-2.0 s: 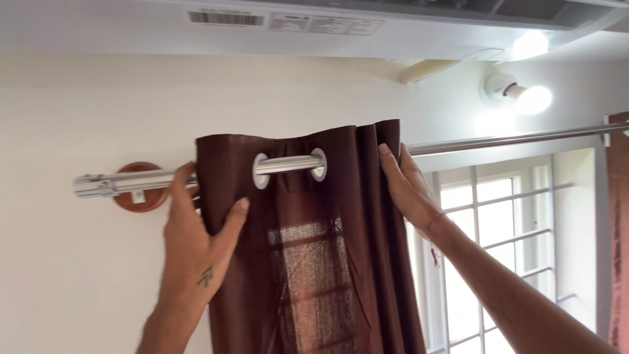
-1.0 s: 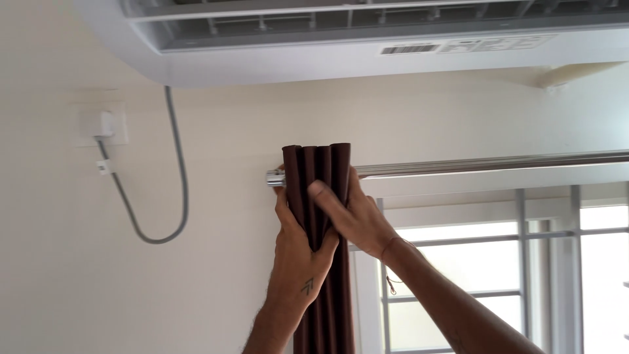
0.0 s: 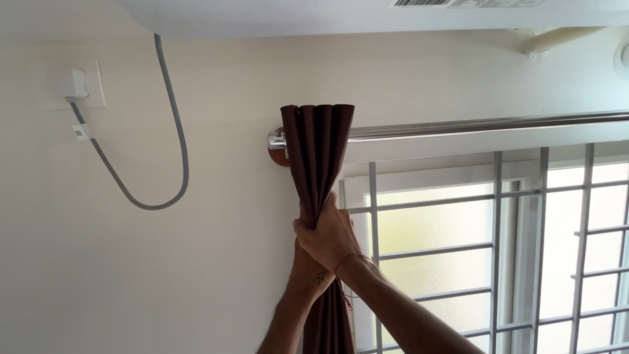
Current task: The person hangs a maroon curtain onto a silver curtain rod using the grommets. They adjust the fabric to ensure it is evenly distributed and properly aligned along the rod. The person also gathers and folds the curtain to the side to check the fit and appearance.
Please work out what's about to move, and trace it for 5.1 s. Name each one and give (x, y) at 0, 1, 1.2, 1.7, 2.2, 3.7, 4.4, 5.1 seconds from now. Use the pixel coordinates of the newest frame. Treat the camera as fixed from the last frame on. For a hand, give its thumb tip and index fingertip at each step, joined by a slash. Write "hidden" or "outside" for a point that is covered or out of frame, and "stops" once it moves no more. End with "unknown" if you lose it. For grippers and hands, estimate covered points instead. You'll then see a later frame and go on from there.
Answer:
maroon grommet curtain: (316, 192) (321, 214) (318, 218) (320, 222) (324, 234) (302, 263) (303, 208) (309, 219)
left hand: (353, 246)/(317, 219) (328, 292)/(327, 268) (322, 303)/(319, 261) (326, 326)/(333, 279) (342, 345)/(331, 322) (332, 328)/(333, 267) (362, 302)/(353, 248) (366, 291)/(355, 274)
right hand: (303, 219)/(323, 200) (317, 248)/(327, 265) (317, 247)/(322, 259) (322, 240)/(327, 259) (324, 253)/(334, 251) (293, 227)/(291, 228) (303, 221)/(314, 179) (304, 234)/(325, 208)

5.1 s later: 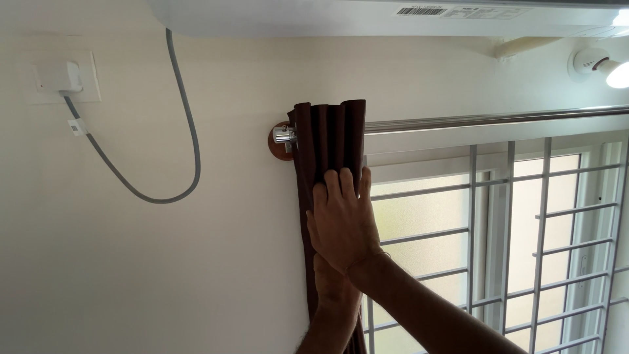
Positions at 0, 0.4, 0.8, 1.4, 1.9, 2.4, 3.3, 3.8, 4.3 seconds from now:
maroon grommet curtain: (310, 202) (307, 202) (315, 231) (308, 241) (325, 224) (330, 243) (330, 278) (329, 297) (335, 307)
left hand: (360, 265)/(349, 251) (347, 270)/(336, 263) (352, 265)/(341, 270) (343, 302)/(341, 300) (343, 323)/(341, 326) (352, 343)/(348, 348) (371, 353)/(370, 349) outside outside
right hand: (310, 212)/(329, 188) (307, 224)/(325, 220) (307, 197)/(331, 212) (312, 227)/(331, 238) (310, 253)/(331, 273) (317, 286)/(333, 299) (322, 318)/(327, 323) (319, 333)/(329, 346) (324, 346)/(328, 351)

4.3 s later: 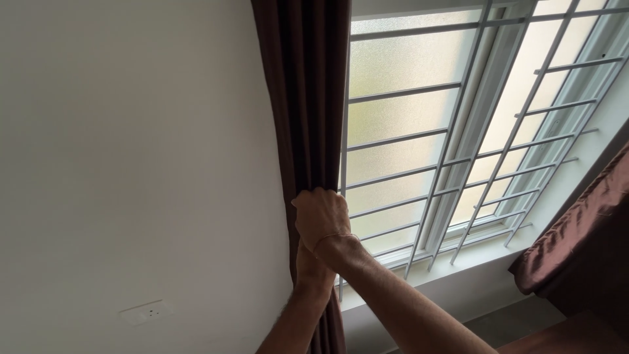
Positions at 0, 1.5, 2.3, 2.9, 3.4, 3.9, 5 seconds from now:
maroon grommet curtain: (311, 172) (291, 155) (298, 170) (294, 177) (309, 181) (310, 175) (322, 161)
left hand: (335, 251)/(333, 224) (327, 287)/(317, 263) (331, 301)/(321, 281) (333, 307)/(326, 283) (338, 301)/(335, 303) (350, 309)/(343, 313) (359, 300)/(351, 305)
right hand: (299, 207)/(303, 211) (300, 248)/(304, 251) (303, 252)/(306, 257) (301, 268)/(309, 275) (314, 268)/(327, 274) (315, 268)/(330, 271) (320, 236)/(338, 253)

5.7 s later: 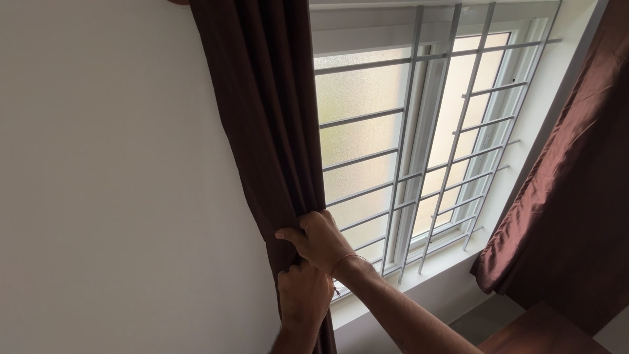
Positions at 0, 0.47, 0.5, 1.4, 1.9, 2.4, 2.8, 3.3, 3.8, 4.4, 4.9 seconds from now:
maroon grommet curtain: (281, 175) (279, 158) (279, 156) (272, 127) (256, 102) (255, 101) (249, 122) (218, 82) (214, 71) (233, 64) (220, 82)
left hand: (322, 274)/(312, 284) (321, 272)/(316, 278) (322, 272)/(317, 278) (316, 235)/(307, 239) (306, 228)/(299, 239) (290, 181)/(282, 187) (297, 184)/(289, 188) (273, 161)/(255, 150) (287, 168)/(276, 171) (271, 158)/(257, 148) (286, 152)/(280, 151)
right hand: (279, 235)/(294, 245) (276, 205)/(298, 216) (275, 196)/(296, 207) (271, 169)/(290, 185) (250, 116)/(277, 134) (247, 119)/(269, 135) (229, 64)/(251, 78) (236, 89)/(242, 95) (215, 65)/(240, 82) (217, 79)/(240, 103) (208, 58)/(245, 78)

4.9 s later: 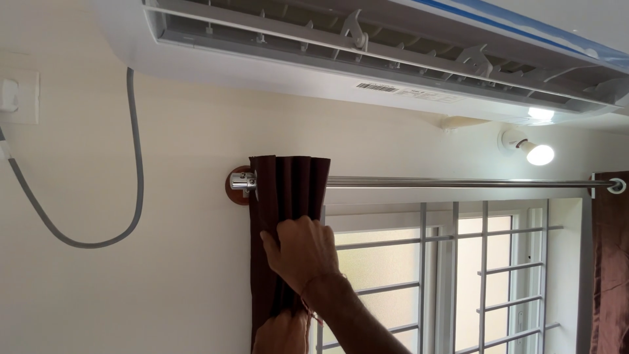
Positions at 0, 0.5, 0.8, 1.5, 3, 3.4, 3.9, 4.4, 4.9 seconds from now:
maroon grommet curtain: (263, 254) (278, 255) (278, 266) (274, 270) outside outside outside outside outside
left hand: (308, 319)/(302, 316) (305, 345)/(293, 337) outside/(289, 344) outside outside outside outside outside outside
right hand: (262, 243)/(285, 258) (260, 286)/(279, 302) (257, 305)/(277, 322) (261, 293)/(278, 316) outside outside outside outside outside

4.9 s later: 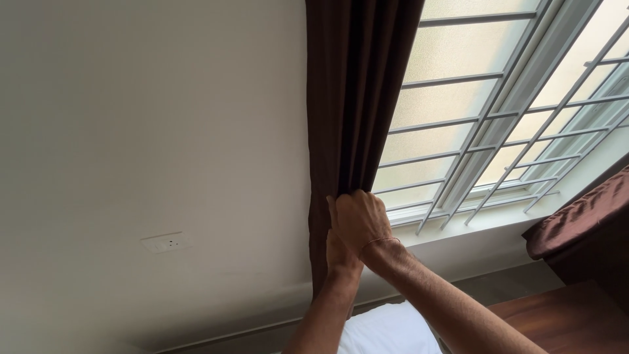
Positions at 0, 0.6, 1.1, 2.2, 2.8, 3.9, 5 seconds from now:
maroon grommet curtain: (344, 162) (346, 168) (357, 125) outside outside outside (373, 68)
left hand: (362, 237)/(368, 203) (355, 286)/(347, 257) (315, 206)/(309, 219) outside outside outside (324, 37)/(345, 14)
right hand: (331, 200)/(344, 218) (324, 246)/(336, 262) (469, 97)/(429, 109) outside outside outside outside/(366, 1)

